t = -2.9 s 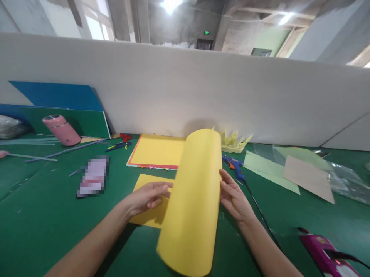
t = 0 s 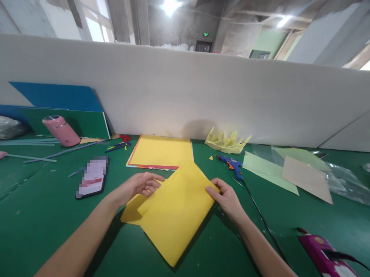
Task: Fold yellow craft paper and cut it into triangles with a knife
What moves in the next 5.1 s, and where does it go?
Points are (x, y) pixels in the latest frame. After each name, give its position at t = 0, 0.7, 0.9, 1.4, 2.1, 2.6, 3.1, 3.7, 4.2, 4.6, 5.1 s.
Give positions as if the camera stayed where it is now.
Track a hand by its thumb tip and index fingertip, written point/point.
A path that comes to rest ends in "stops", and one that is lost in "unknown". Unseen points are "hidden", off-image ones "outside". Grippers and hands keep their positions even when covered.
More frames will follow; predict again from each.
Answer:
yellow craft paper sheet: (178, 209) (181, 198) (184, 195) (185, 195) (185, 195) (185, 195) (185, 194) (168, 193) stops
left hand: (155, 176)/(162, 181) (170, 185)/(164, 187) (171, 188)/(166, 186) (170, 187)/(166, 185) (171, 187)/(166, 186) (170, 187)/(164, 185) (170, 186)/(163, 183) (153, 187)/(156, 187) (154, 189)/(157, 188) (153, 188)/(156, 189) (162, 194)/(168, 196)
right hand: (205, 187)/(208, 191) (190, 198)/(186, 186) (190, 197)/(190, 184) (191, 197)/(191, 184) (191, 197)/(191, 183) (191, 197)/(191, 183) (190, 197)/(191, 183) (187, 207)/(175, 201) (189, 211)/(172, 207) (188, 211)/(172, 207) (187, 206)/(181, 204)

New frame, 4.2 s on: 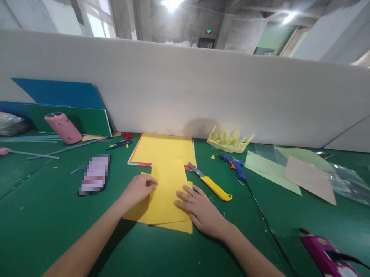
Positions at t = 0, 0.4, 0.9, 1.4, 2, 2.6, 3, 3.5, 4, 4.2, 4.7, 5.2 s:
yellow craft paper sheet: (169, 192) (169, 192) (170, 192) (170, 191) (171, 192) (171, 192) (171, 192) (170, 191) (169, 195) (165, 194) (158, 194) (158, 194)
yellow utility knife: (211, 183) (211, 183) (211, 183) (211, 183) (211, 183) (211, 183) (211, 183) (211, 183) (211, 183) (209, 184) (216, 202) (216, 200)
left hand: (155, 186)/(158, 186) (154, 186)/(157, 187) (164, 192)/(169, 194) (176, 208)/(173, 189) (175, 210)/(172, 190) (160, 194)/(168, 189) (161, 205)/(170, 187) (166, 201)/(168, 190) (184, 236)/(192, 211) (185, 237)/(187, 200) (172, 197)/(177, 189) (172, 195)/(176, 187)
right hand: (190, 209)/(173, 205) (190, 209)/(173, 205) (189, 205)/(182, 202) (187, 205)/(189, 195) (187, 208)/(185, 179) (186, 207)/(191, 193) (188, 214)/(193, 201) (193, 225)/(203, 235) (214, 189)/(208, 178) (217, 191)/(207, 178) (227, 207)/(211, 197) (226, 205)/(211, 194)

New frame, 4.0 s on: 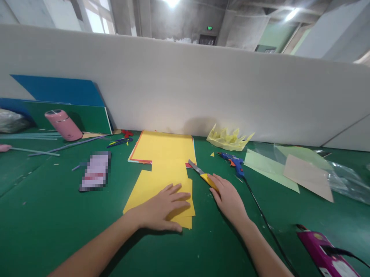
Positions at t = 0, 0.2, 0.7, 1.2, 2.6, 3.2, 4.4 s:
yellow craft paper sheet: (169, 192) (164, 191) (158, 191) (158, 191) (159, 197) stops
yellow utility knife: (210, 181) (208, 181) (214, 199) (215, 197) (214, 203) (208, 205) (203, 198)
left hand: (183, 231)/(191, 208) (184, 232)/(186, 197) (172, 194)/(176, 186) (171, 192)/(176, 185) (172, 193)/(176, 182) (172, 194)/(175, 179) (174, 194)/(175, 177)
right hand: (213, 187)/(207, 176) (216, 188)/(206, 175) (225, 204)/(210, 194) (225, 202)/(210, 192) (215, 204)/(204, 198) (208, 206)/(198, 200) (205, 201)/(195, 194)

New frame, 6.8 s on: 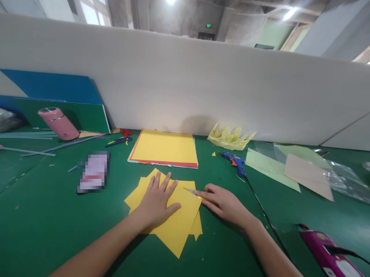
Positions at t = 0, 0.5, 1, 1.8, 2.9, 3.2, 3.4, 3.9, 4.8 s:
yellow craft paper sheet: (165, 209) (165, 209) (164, 209) (164, 209) (161, 207) (160, 205) (161, 202) (160, 194) (160, 200)
yellow craft paper sheet: (165, 146) (165, 146) (165, 146) (165, 146) (165, 146) (165, 146) (165, 146) (162, 150) (160, 160)
yellow utility knife: (203, 197) (200, 194) (192, 189) (179, 180) (212, 173) (216, 177) stops
left hand: (181, 203)/(177, 181) (180, 203)/(170, 177) (180, 204)/(169, 177) (180, 204)/(169, 177) (179, 199)/(173, 180) (188, 233)/(191, 199) (191, 250)/(192, 204) (187, 225)/(192, 198) (162, 171)/(156, 163)
right hand: (203, 200)/(193, 193) (201, 197)/(191, 190) (192, 192)/(185, 186) (178, 181)/(171, 175) (210, 172)/(210, 163) (190, 165)/(189, 155) (183, 165)/(181, 157) (185, 162)/(184, 166) (178, 185)/(171, 185)

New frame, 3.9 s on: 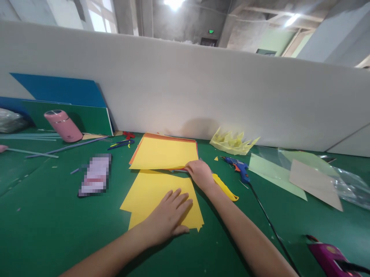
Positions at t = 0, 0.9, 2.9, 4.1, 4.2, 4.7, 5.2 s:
yellow craft paper sheet: (162, 199) (158, 210) stops
yellow craft paper sheet: (165, 154) (162, 164) (182, 190) (181, 201) (181, 204) (177, 183) (181, 186)
left hand: (189, 232)/(195, 204) (164, 175)/(158, 167) (168, 180)/(166, 170) (167, 185)/(169, 182) (170, 187)/(165, 194) (167, 172)/(163, 178) (169, 177)/(164, 186)
right hand: (187, 167)/(187, 170) (181, 191)/(173, 190) (205, 171)/(204, 171) (204, 173)/(206, 168) (202, 175)/(204, 168) (201, 170)/(205, 161) (186, 187)/(187, 171)

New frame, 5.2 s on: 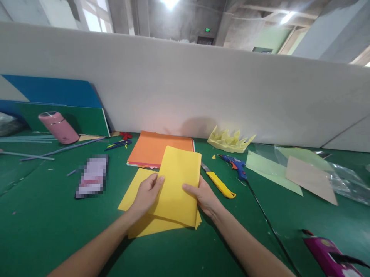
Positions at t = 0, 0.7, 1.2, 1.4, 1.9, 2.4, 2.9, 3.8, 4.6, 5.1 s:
yellow craft paper sheet: (177, 185) (179, 184) (178, 187) (179, 189) (183, 194) (183, 194) (170, 189) stops
left hand: (166, 176)/(161, 186) (167, 178)/(165, 187) (164, 181)/(163, 168) (164, 183)/(164, 166) (165, 186)/(166, 164) (166, 187)/(168, 166) (154, 183)/(155, 163) (153, 185)/(156, 166) (155, 186)/(155, 166) (156, 190)/(156, 168)
right hand: (183, 186)/(184, 171) (184, 185)/(189, 169) (182, 187)/(186, 170) (187, 180)/(186, 171) (188, 178)/(188, 174) (189, 179)/(188, 174) (182, 188)/(177, 174) (182, 195)/(166, 193) stops

